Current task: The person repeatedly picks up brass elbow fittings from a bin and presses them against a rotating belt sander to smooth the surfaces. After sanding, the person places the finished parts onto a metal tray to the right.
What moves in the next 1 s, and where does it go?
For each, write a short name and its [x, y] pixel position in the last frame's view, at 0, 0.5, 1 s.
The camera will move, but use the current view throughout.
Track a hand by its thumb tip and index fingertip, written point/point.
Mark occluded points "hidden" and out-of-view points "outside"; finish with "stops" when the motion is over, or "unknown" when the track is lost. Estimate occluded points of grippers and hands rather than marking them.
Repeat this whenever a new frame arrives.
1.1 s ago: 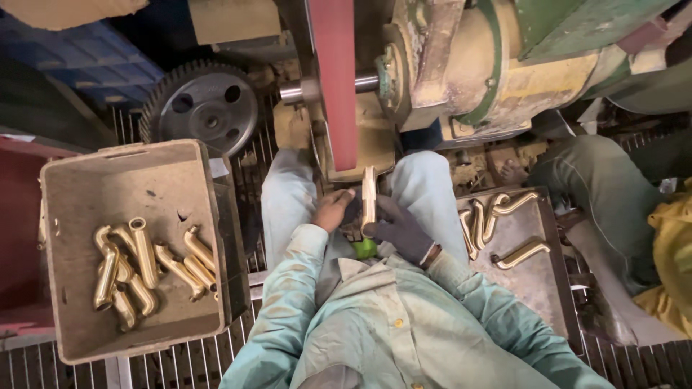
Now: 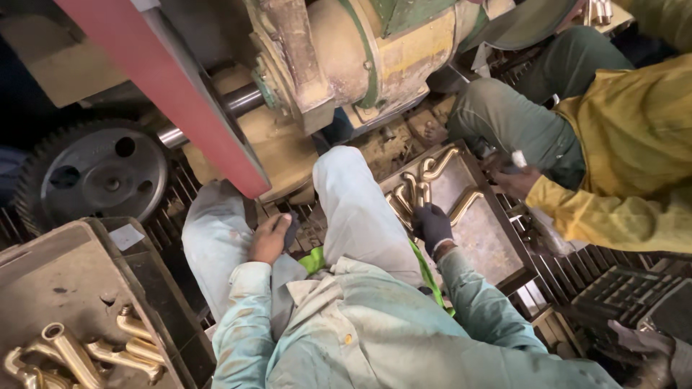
left hand: [287, 217]/[285, 215] [291, 220]/[292, 217] [294, 234]/[300, 224]
right hand: [418, 206]/[418, 209] [429, 216]/[445, 209] [386, 178]/[385, 178]

